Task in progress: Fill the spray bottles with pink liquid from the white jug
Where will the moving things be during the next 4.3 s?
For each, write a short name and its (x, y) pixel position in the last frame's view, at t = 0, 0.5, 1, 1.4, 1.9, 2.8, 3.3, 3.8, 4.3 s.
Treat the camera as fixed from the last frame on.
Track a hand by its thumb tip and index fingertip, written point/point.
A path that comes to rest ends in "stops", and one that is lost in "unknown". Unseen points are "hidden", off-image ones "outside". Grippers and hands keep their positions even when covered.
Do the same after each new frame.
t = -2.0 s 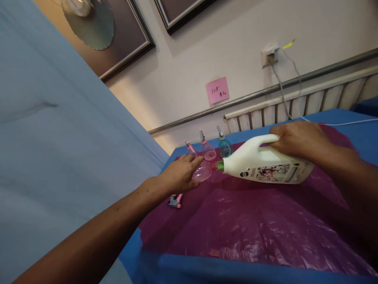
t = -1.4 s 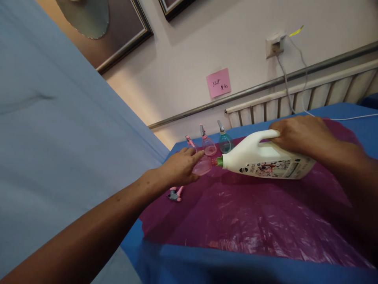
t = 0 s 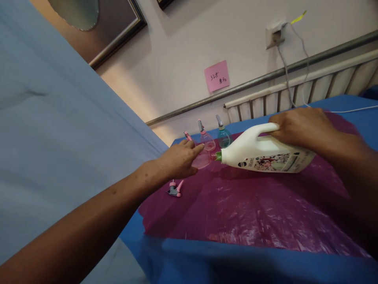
clear pink bottle: (201, 159) (201, 158) (202, 158) (202, 158) (203, 158) (204, 155) (204, 154) (207, 153) (212, 152)
left hand: (194, 170)/(204, 147) (194, 169)/(204, 147) (194, 168)/(204, 148) (194, 167)/(205, 148) (193, 167)/(207, 147) (194, 163)/(208, 145) (194, 160)/(211, 144) (195, 156)/(214, 144) (200, 151)/(219, 146)
right hand: (269, 132)/(274, 133) (267, 133)/(274, 133) (270, 132)/(274, 133) (268, 133)/(275, 133) (270, 133)/(276, 134) (263, 134)/(275, 133) (260, 135)/(274, 134) (261, 135)/(274, 134) (264, 134)/(276, 133)

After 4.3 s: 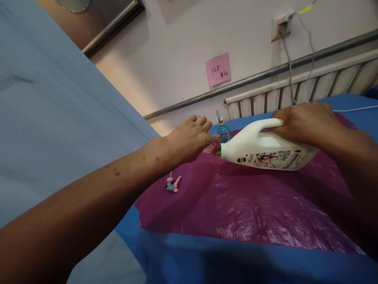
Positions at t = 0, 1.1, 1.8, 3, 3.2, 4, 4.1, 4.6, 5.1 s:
white jug with green spout: (268, 148) (278, 139) (328, 127) (277, 152) stops
clear pink bottle: (210, 148) (210, 147) (216, 156) (228, 157) (229, 157) (223, 157) stops
pink and grey spray head: (172, 185) (172, 185) (172, 185) (174, 189) (173, 189) (201, 120) (203, 123) (220, 144) (218, 147)
left hand: (198, 146)/(218, 142) (215, 158)/(208, 134) (222, 164)/(213, 147) (223, 168)/(221, 155) (225, 165)/(222, 157) (227, 169)/(217, 152) stops
right hand: (264, 131)/(276, 130) (280, 120)/(289, 120) (347, 122)/(348, 130) (172, 186)/(170, 188) (172, 184)/(173, 185) (186, 130)/(197, 121) (188, 133)/(198, 124) (208, 154)/(217, 149) (208, 156)/(216, 151)

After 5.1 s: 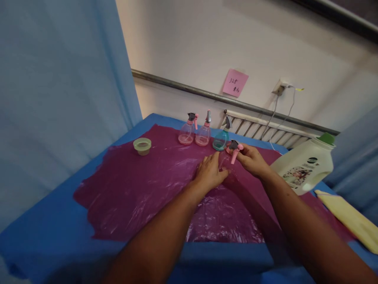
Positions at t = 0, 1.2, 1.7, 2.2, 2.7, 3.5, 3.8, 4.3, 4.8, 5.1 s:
clear pink bottle: (226, 161) (230, 158) (231, 158) (232, 158) (232, 158) (234, 159) (244, 155) (241, 139) (250, 139) (250, 139)
pink and grey spray head: (234, 148) (230, 142) (236, 141) (236, 141) (237, 141) (236, 141) (246, 133) (251, 127) stops
right hand: (228, 154)/(228, 152) (233, 148)/(234, 135) (227, 150)/(234, 139) (234, 149)/(240, 138) (231, 150)/(235, 137) (224, 152)/(229, 150) (234, 142)/(238, 143) (246, 132)/(247, 136) (248, 134)/(254, 128) (226, 123)/(231, 122)

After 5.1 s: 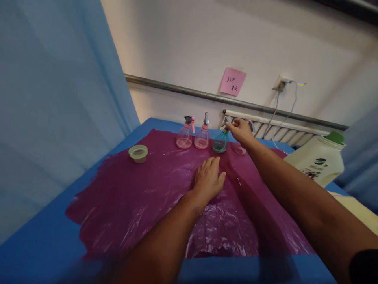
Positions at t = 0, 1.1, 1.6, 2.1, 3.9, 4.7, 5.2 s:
clear teal bottle: (221, 143) (225, 166) (225, 166) (225, 166) hidden (219, 162) (219, 162)
green and grey spray head: (226, 125) (231, 146) (230, 152) (231, 152) (149, 192) stops
left hand: (223, 173)/(220, 159) (230, 176)/(221, 161) stops
right hand: (225, 124)/(231, 122) (226, 156)/(231, 141) (228, 156)/(237, 137) (228, 157)/(236, 138) (215, 183)/(207, 167) unknown

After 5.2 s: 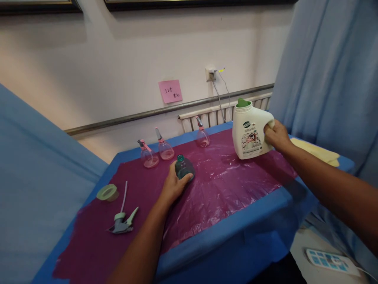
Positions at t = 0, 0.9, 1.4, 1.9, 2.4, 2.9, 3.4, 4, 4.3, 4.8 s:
white jug with green spout: (250, 132) (223, 145) (222, 146) (217, 149) (216, 150) (214, 152) (212, 154) stops
clear teal bottle: (184, 168) (185, 169) (187, 170) (185, 170) (171, 166) (160, 166) (159, 169) stops
left hand: (190, 174)/(180, 161) (192, 176)/(181, 161) (194, 177)/(182, 162) (192, 177)/(181, 163) (180, 170)/(169, 159) (166, 179)/(157, 159) (160, 183)/(158, 160) (158, 184)/(159, 161) (154, 184)/(159, 162) (152, 186)/(159, 163)
right hand: (260, 123)/(262, 129) (230, 132)/(230, 132) (226, 133)/(229, 132) (221, 135)/(223, 134) (220, 136)/(222, 134) (217, 137)/(219, 134) (210, 140)/(214, 137) (210, 140)/(213, 137) (209, 140)/(212, 136) (207, 141)/(210, 137)

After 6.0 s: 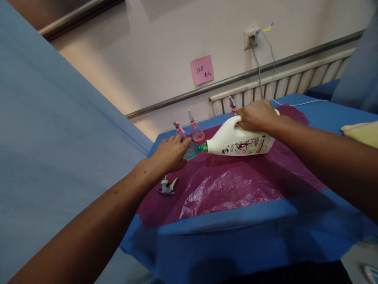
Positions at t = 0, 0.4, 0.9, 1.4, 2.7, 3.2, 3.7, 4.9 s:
clear teal bottle: (191, 150) (192, 149) (192, 148) (192, 146) (198, 137) (200, 127) (204, 120) (222, 137)
left hand: (183, 161)/(192, 143) (182, 159)/(191, 141) (183, 156)/(193, 138) (182, 153)/(194, 136) (188, 138)/(204, 130) (190, 134)/(208, 120) (204, 133)/(203, 110) (230, 152)/(215, 137)

